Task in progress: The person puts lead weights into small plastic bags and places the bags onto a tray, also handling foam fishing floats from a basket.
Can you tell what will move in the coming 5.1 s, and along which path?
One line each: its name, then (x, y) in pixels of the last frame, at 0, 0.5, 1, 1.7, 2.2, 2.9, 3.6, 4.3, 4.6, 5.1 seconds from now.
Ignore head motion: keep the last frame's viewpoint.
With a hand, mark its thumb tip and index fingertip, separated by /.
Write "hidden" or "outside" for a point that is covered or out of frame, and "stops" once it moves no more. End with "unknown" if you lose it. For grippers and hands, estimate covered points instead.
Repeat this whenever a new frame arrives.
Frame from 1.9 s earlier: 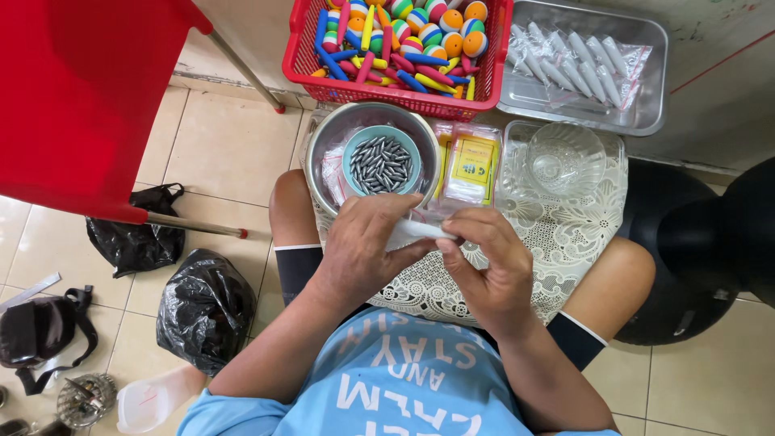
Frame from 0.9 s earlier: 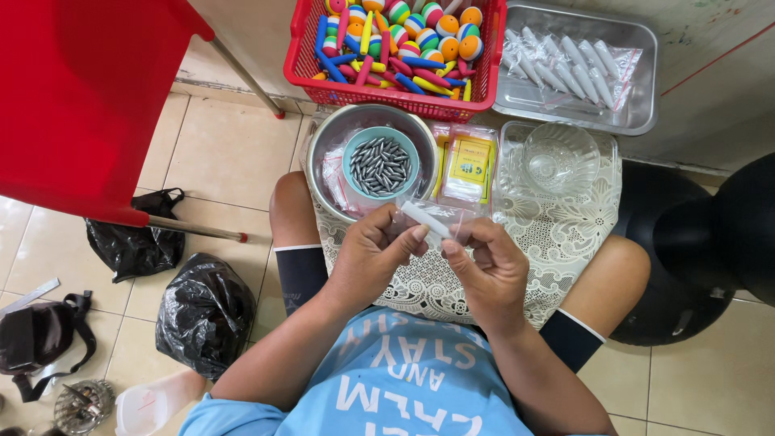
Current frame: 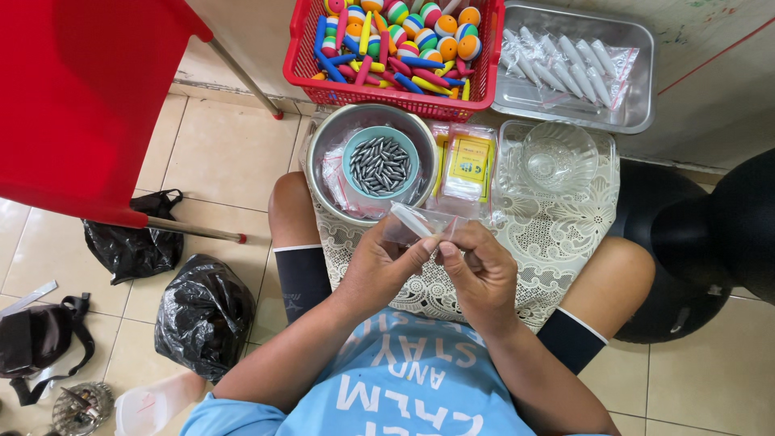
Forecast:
small clear bag with white float: (419, 224) (411, 226) (414, 231) (423, 234) (425, 239) stops
left hand: (438, 242)/(430, 236) (434, 237)/(435, 232) (421, 240)/(418, 213) (428, 232)/(430, 225) (429, 233)/(431, 226) (437, 241)/(433, 237) (438, 245)/(432, 245) (429, 233)/(426, 237) (423, 231)/(421, 233) (420, 230)/(417, 232)
right hand: (446, 244)/(437, 243) (443, 247)/(449, 234) (442, 242)/(440, 239) (432, 250)/(432, 245) (431, 248)/(432, 243) (437, 249)/(439, 245) (441, 249)/(439, 249) (445, 255)/(441, 259) (444, 255)/(441, 258) (439, 252)/(440, 262)

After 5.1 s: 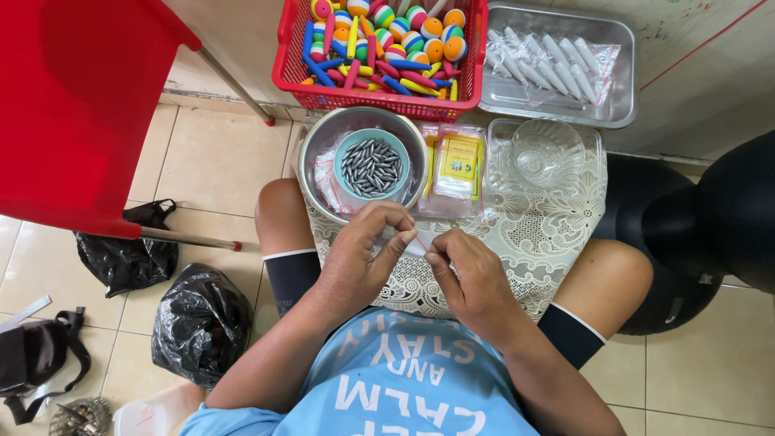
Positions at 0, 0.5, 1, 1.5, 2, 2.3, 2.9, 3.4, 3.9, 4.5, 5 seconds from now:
small clear bag with white float: (417, 243) (436, 247) (437, 231) (437, 217) (470, 221) (466, 219) (679, 112) (542, 79) (532, 79) (505, 80) (493, 87)
left hand: (411, 231)/(409, 233) (428, 232)/(426, 233) (435, 232)/(433, 219) (420, 212)/(415, 213) (464, 234)/(469, 235) (448, 239)/(462, 232) (273, 265)/(246, 241) (307, 275)/(273, 250) stops
right hand: (431, 252)/(433, 261) (443, 259)/(441, 251) (459, 234)/(449, 213) (468, 234)/(473, 215) (484, 235)/(467, 226) (470, 237)/(469, 223) (655, 137)/(674, 128) (543, 89)/(543, 89) (540, 89)/(540, 88) (521, 97)/(525, 94) (511, 91)/(515, 87)

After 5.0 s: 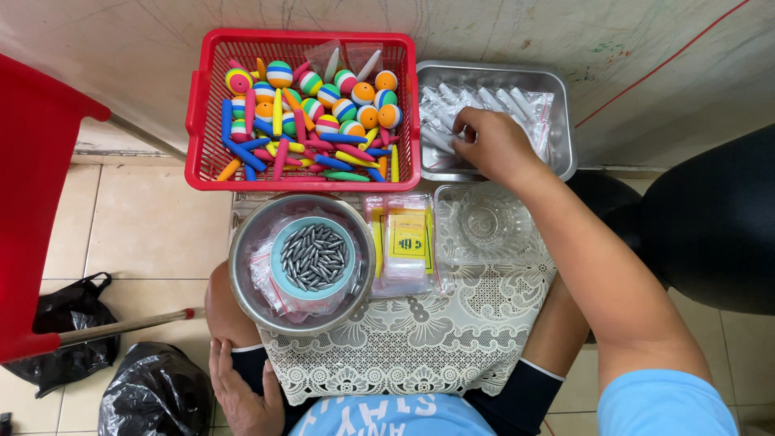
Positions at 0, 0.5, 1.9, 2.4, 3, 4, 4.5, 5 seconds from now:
left hand: (266, 365)/(225, 342) (267, 364)/(224, 343) (266, 365)/(224, 344) (266, 365)/(224, 345) (264, 369)/(217, 349) (262, 363)/(217, 342) (236, 327)/(205, 302) (203, 331)/(162, 310)
right hand: (456, 143)/(458, 138) (443, 146)/(436, 136) (444, 148)/(448, 138) (448, 134)/(452, 132) (480, 142)/(481, 142) (542, 193)/(534, 181) (546, 265)/(535, 255) (471, 332)/(460, 323)

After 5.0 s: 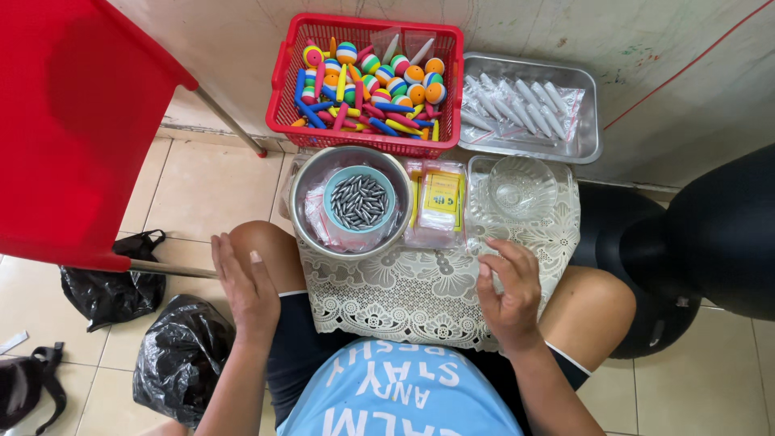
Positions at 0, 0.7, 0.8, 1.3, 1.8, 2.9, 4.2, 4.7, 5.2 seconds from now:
left hand: (254, 256)/(224, 232) (311, 226)/(285, 195) (312, 227)/(287, 198) (320, 224)/(294, 202) (318, 235)/(297, 213) (317, 234)/(295, 200) (316, 245)/(292, 209) (318, 244)/(293, 207) (318, 244)/(299, 208)
right hand: (490, 265)/(481, 262) (413, 281)/(417, 269) (414, 275)/(418, 265) (409, 240)/(419, 218) (415, 244)/(422, 224) (409, 255)/(413, 246) (406, 264)/(411, 257) (411, 262)/(413, 258) (405, 266)/(406, 260)

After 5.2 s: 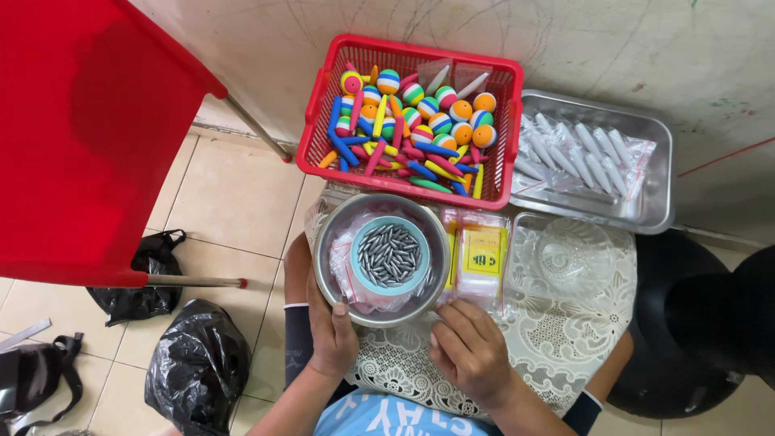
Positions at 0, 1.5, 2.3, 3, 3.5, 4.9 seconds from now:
left hand: (338, 306)/(321, 255) (345, 307)/(318, 268) (343, 313)/(316, 270) (343, 265)/(305, 212) (341, 309)/(316, 266) (342, 305)/(321, 263)
right hand: (431, 336)/(433, 325) (433, 346)/(437, 333) (520, 147)/(487, 144) (437, 159)/(436, 159) (392, 145)/(384, 144) (367, 157)/(358, 145)

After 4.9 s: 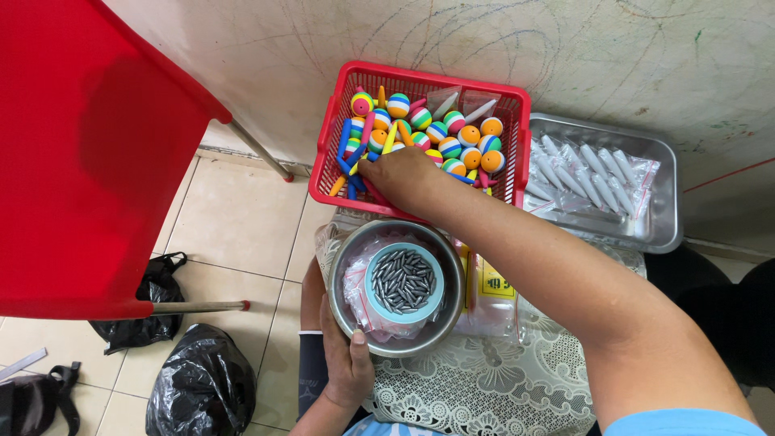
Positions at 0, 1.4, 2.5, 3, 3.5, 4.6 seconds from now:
white foam float: hidden (450, 393) (412, 292) (403, 294) stops
left hand: (358, 334)/(334, 291) (354, 319)/(331, 276) (343, 305)/(334, 302) (351, 281)/(349, 264) (361, 288)/(353, 281) (334, 274)/(335, 287)
right hand: (376, 181)/(367, 170) (448, 403)/(444, 389) (414, 309)/(423, 281) (398, 352)/(405, 337) (396, 350)/(404, 337) (397, 359)/(404, 337)

